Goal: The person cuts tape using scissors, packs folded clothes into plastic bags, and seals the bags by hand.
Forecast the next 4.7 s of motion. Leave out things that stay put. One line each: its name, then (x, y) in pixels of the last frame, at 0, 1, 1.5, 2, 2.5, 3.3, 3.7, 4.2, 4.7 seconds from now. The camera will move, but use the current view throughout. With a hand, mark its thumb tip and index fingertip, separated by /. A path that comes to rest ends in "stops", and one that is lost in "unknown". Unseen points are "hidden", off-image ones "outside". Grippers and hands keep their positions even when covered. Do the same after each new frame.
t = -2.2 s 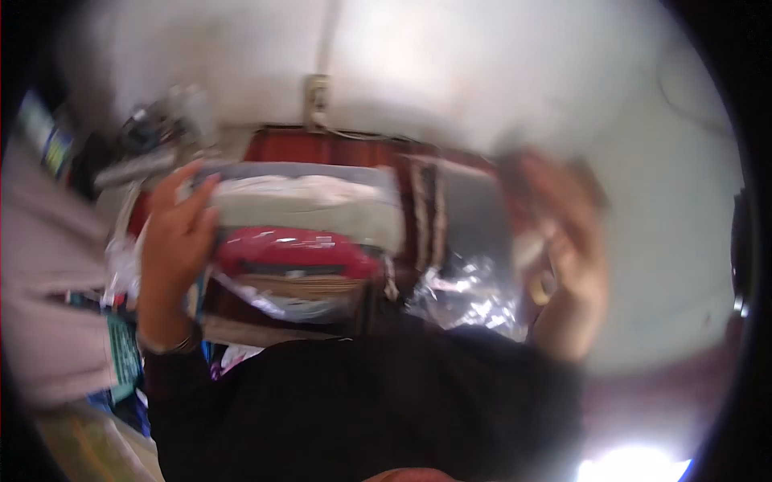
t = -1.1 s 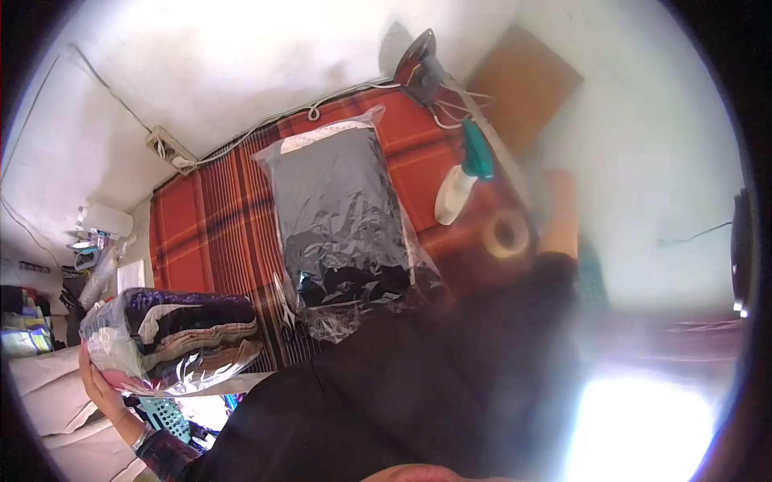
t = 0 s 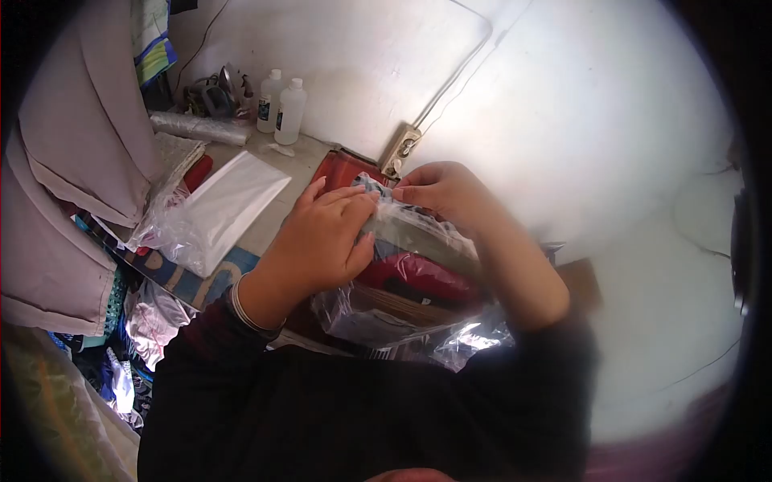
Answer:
plastic bag of folded multicolored clothes: (404, 271) (401, 260) (411, 262) (471, 284) (476, 301) (472, 289) (429, 277) (409, 261) (419, 263)
left hand: (363, 238)/(373, 203) (353, 239)/(359, 210) (374, 257)/(370, 205) (451, 273)/(447, 223) (490, 281)/(470, 238) (452, 264)/(445, 227) (401, 252)/(403, 212) (403, 254)/(400, 211) (436, 263)/(435, 219)
right hand: (395, 193)/(401, 193) (399, 189)/(415, 195) (417, 192)/(427, 179) (615, 314)/(611, 314) (555, 339)/(552, 340) (610, 314)/(601, 301) (529, 245)/(471, 228) (497, 234)/(455, 231) (476, 251)/(464, 243)

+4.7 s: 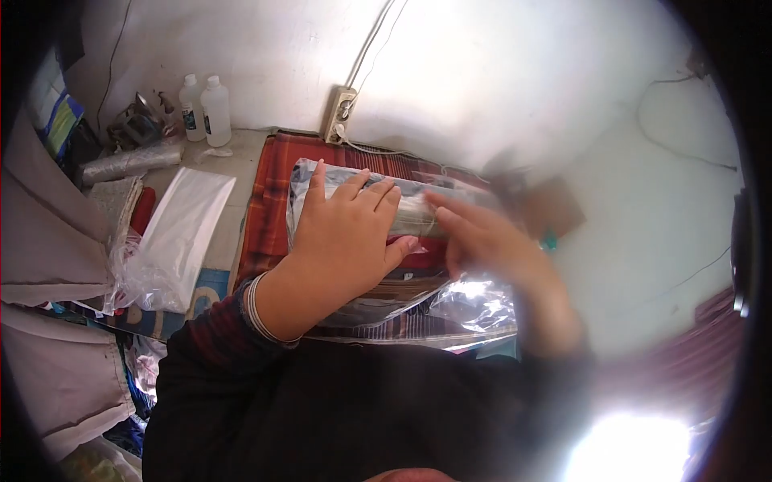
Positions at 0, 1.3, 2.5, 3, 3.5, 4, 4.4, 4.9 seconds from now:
plastic bag of folded multicolored clothes: (386, 241) (318, 220) (279, 192) stops
plastic bag of folded dark clothes: (476, 304) (476, 304) (476, 304) (515, 264) (503, 274) (557, 287) (619, 305) (596, 301)
black-handled scissors: hidden hidden (430, 308) (480, 293) (516, 280) (521, 286) (525, 291) (525, 291)
left hand: (405, 237)/(391, 189) (273, 219)/(270, 221) (368, 297)/(373, 283) (446, 305)/(435, 290) (408, 330)/(398, 331) (445, 318)/(444, 323) (563, 233)/(542, 234) (550, 203)/(537, 193)
right hand: (445, 215)/(430, 204) (355, 210)/(352, 211) (423, 334)/(421, 316) (537, 327)/(535, 314) (501, 298)/(505, 286) (523, 299)/(519, 305) (617, 250)/(610, 262) (624, 243)/(615, 208)

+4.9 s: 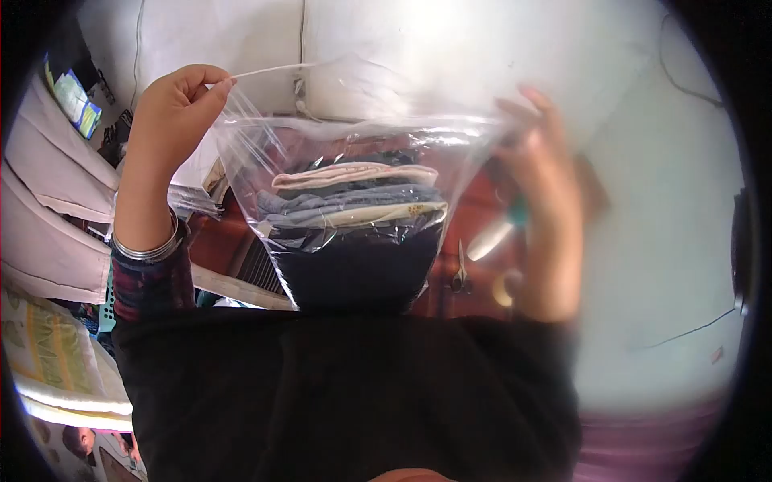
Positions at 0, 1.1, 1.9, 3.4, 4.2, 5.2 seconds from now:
plastic bag of folded dark clothes: (353, 217) (364, 225) (385, 236) (387, 241) (384, 249) (381, 246)
black-handled scissors: (461, 271) (461, 271) (461, 271) (594, 269) (567, 234) (543, 203)
left hand: (222, 87)/(224, 85) (237, 36)/(230, 8) (485, 162)/(483, 149) (472, 162)/(470, 158) (480, 158)/(466, 155) (481, 161)/(468, 156)
right hand: (525, 129)/(525, 91) (527, 168)/(532, 169) (525, 195)/(522, 198) (570, 301)/(594, 258) (554, 267)/(565, 224) (525, 235)/(534, 195)

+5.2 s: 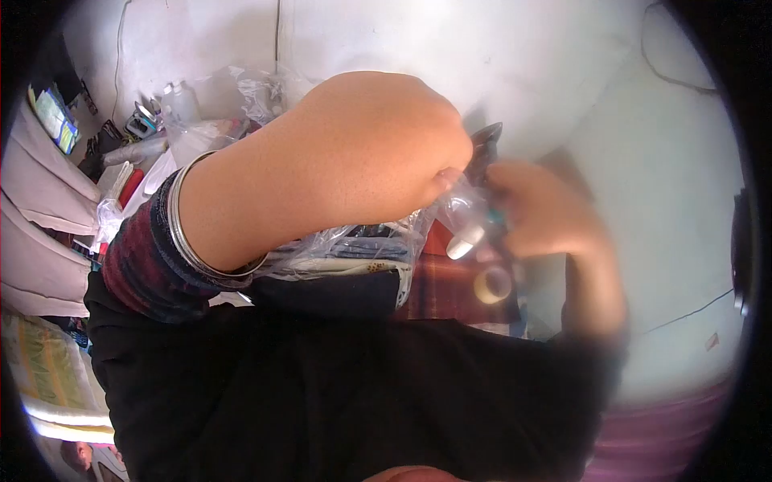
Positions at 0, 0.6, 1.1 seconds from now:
right hand: (489, 244)/(500, 199) (502, 260)/(522, 215) (496, 242)/(514, 211)

